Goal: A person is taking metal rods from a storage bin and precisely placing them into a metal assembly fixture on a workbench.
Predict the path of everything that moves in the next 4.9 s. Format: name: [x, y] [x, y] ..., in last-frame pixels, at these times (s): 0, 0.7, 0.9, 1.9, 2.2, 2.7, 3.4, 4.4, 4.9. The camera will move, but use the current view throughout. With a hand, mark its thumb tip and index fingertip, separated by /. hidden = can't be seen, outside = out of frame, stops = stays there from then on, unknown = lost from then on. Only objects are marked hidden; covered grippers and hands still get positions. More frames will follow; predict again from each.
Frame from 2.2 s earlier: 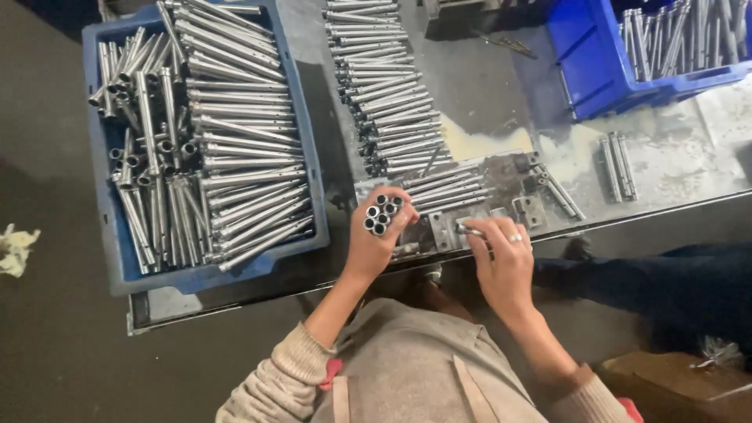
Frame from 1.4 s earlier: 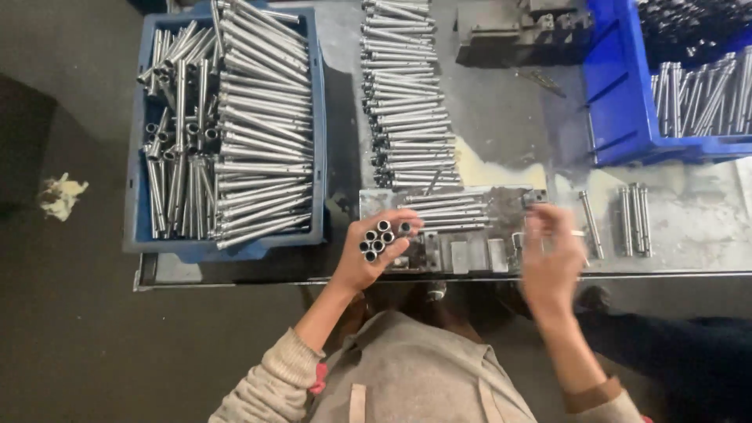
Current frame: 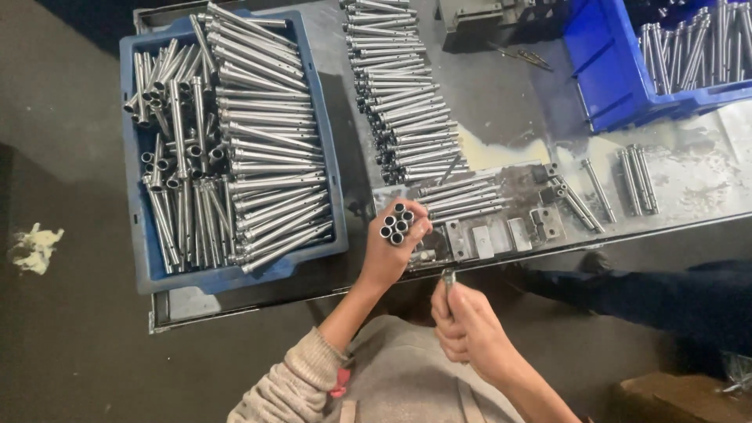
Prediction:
steel tube: [450, 294] [503, 270] [575, 186] [583, 197] stops
steel tube: hidden hidden hidden [420, 309] [439, 303] [512, 236] [623, 182] [589, 179] [589, 179]
left hand: [428, 218]/[425, 212] [430, 216]/[431, 218] [440, 221]/[441, 212] [424, 229]/[434, 211] [423, 222]/[423, 189] [431, 217]/[433, 200] [423, 217]/[420, 194] [417, 209]/[422, 220] [412, 209]/[419, 220]
right hand: [453, 282]/[439, 315] [485, 272]/[485, 268] [583, 191]/[594, 171] [416, 271]/[408, 294] [434, 270]/[428, 293] [491, 239]/[490, 227] [587, 182]/[620, 158] [414, 280]/[404, 306] [412, 276]/[412, 307]

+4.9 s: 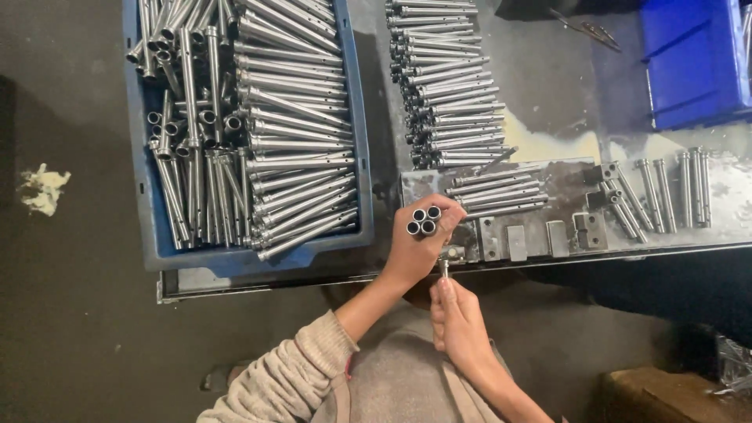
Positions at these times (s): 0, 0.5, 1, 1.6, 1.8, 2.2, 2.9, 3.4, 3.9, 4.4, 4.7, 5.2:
bundle of steel tubes: [423, 221] [428, 216] [434, 220] [434, 223] [428, 226] [455, 235] [431, 237] [430, 226] [437, 225] [454, 235] [420, 235] [443, 225]
steel tube: [445, 288] [465, 302] [467, 307] [516, 242] [568, 261] [641, 193] stops
steel tube: hidden hidden hidden hidden hidden hidden [448, 302] [457, 294] [525, 230] [610, 220] stops
steel tube: hidden hidden hidden hidden hidden hidden hidden hidden hidden hidden [515, 246] [449, 308]
left hand: [459, 210]/[463, 221] [463, 212]/[463, 201] [470, 210]/[473, 198] [464, 212]/[465, 191] [458, 211]/[461, 192] [485, 236]/[493, 206] [452, 230]/[483, 219] [447, 219]/[476, 197] [442, 223]/[467, 188] [464, 240]/[492, 190] [447, 225]/[478, 199] [441, 230]/[483, 210]
right hand: [443, 275]/[440, 307] [464, 276]/[462, 306] [490, 300]/[471, 309] [513, 249]/[513, 243] [557, 266]/[555, 257] [473, 235]/[469, 229] [446, 269]/[441, 301] [458, 304]/[452, 309] [508, 239]/[508, 236] [572, 225]/[570, 199] [516, 255]/[487, 273] [445, 270]/[435, 295]

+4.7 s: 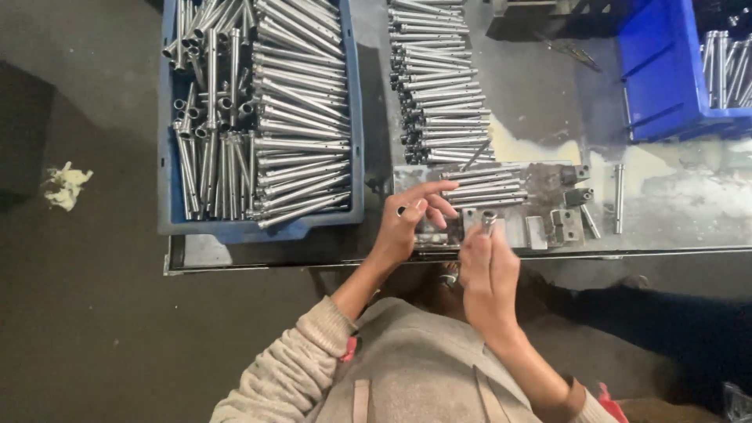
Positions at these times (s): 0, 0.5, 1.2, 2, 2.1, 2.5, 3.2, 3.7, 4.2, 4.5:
bundle of steel tubes: [403, 213] [424, 205] [419, 202] [438, 205] hidden hidden hidden hidden hidden hidden
steel tube: [488, 226] [430, 290] [463, 287] hidden hidden hidden hidden hidden hidden hidden
steel tube: hidden hidden hidden hidden [448, 201] [424, 289] [417, 296] [516, 228] [667, 195] [630, 203]
left hand: [426, 202]/[457, 185] [420, 206]/[461, 194] [414, 200]/[451, 191] [428, 207]/[465, 192] [424, 203]/[462, 180] [411, 197]/[454, 206] [415, 195]/[452, 205] [401, 197]/[446, 200] [425, 202]/[447, 193] [428, 249]/[448, 186]
right hand: [488, 232]/[463, 251] [429, 255]/[418, 278] [455, 284]/[461, 306] [434, 218]/[436, 221] [438, 213]/[436, 215] [425, 258]/[420, 285] [411, 296]/[429, 318] [480, 234]/[480, 229] [623, 197]/[648, 174] [440, 220]/[438, 225]

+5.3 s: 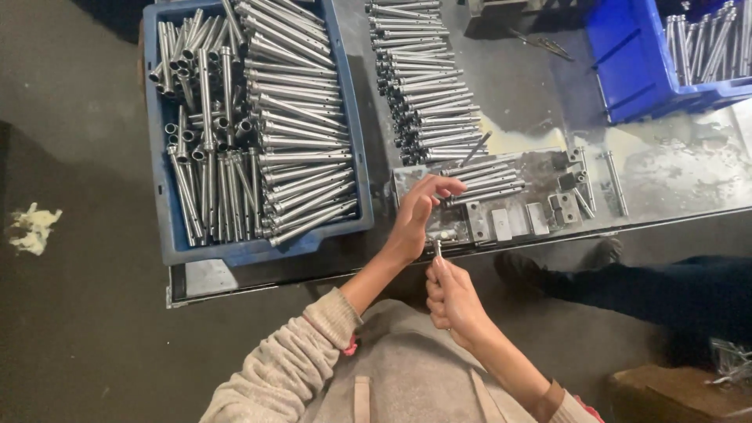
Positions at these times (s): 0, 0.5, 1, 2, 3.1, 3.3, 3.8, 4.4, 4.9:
steel tube: [441, 276] [462, 272] [528, 224] [616, 179] stops
large bundle of steel tubes: hidden hidden hidden hidden [297, 171] [292, 147] [436, 197] [427, 198] [419, 191]
steel tube: hidden hidden hidden hidden hidden hidden hidden [462, 202] [443, 267]
left hand: [426, 198]/[464, 194] [426, 195]/[465, 187] [429, 184]/[457, 182] [433, 220]/[445, 214] [301, 242]/[297, 233] [318, 221]/[270, 204] [451, 240]/[430, 158] [456, 217]/[446, 180] [453, 201]/[441, 170]
right hand: [438, 254]/[438, 282] [458, 251]/[452, 276] [497, 237]/[489, 224] [602, 155]/[634, 126] [312, 193]/[291, 157] [295, 180]/[288, 138] [412, 224]/[424, 188] [450, 210]/[448, 199] [444, 256]/[433, 281]

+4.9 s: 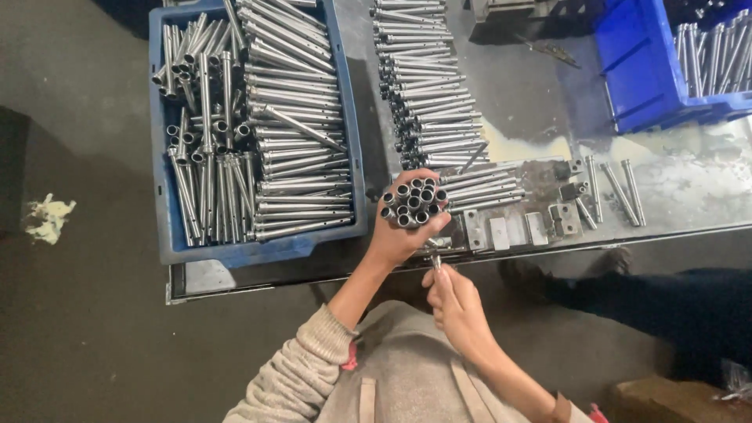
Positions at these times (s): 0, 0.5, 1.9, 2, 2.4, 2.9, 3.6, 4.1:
large bundle of steel tubes: [414, 202] [419, 206] [425, 209] [424, 213] [407, 211] [406, 205] [417, 208] [414, 208]
steel tube: [438, 277] [440, 273] [661, 181] [652, 191] stops
steel tube: hidden hidden hidden hidden [475, 231] [431, 277] [514, 240] [589, 218]
left hand: [448, 214]/[437, 182] [450, 223]/[439, 183] [466, 215]/[446, 196] [468, 224]/[444, 200] [444, 217]/[429, 197] [437, 216]/[425, 189] [447, 213]/[438, 192] [446, 209]/[436, 195]
right hand: [440, 266]/[428, 291] [439, 263]/[425, 284] [644, 182]/[670, 167] [614, 184]/[627, 167] [482, 243]/[455, 254] [432, 265]/[419, 289] [492, 241]/[486, 231] [580, 212]/[579, 203]

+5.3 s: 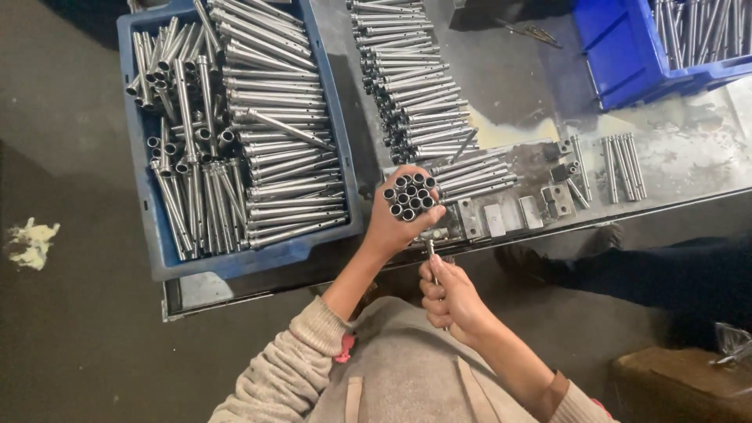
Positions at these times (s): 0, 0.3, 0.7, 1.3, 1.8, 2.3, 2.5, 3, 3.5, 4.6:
large bundle of steel tubes: [410, 196] [409, 200] [410, 203] [413, 200] [411, 198] [412, 200] [412, 200] [415, 201] [429, 210] [413, 204]
steel tube: [438, 283] [452, 265] [499, 242] [539, 219] [545, 222] [602, 204] [600, 202] [531, 210] [621, 155] [594, 166]
left hand: [446, 209]/[432, 183] [445, 209]/[431, 188] [449, 211]/[431, 192] [453, 202]/[439, 194] [449, 200]/[435, 195] [450, 201]/[438, 196] [451, 201]/[440, 197] [451, 200]/[442, 198] [467, 210]/[456, 197] [444, 206]/[436, 199]
right hand: [435, 254]/[425, 275] [452, 256]/[440, 276] [495, 254]/[486, 242] [487, 240]/[494, 237] [489, 238]/[495, 234] [550, 228]/[554, 191] [552, 227]/[553, 190] [495, 246]/[495, 219] [602, 160]/[626, 144] [433, 252]/[425, 277]

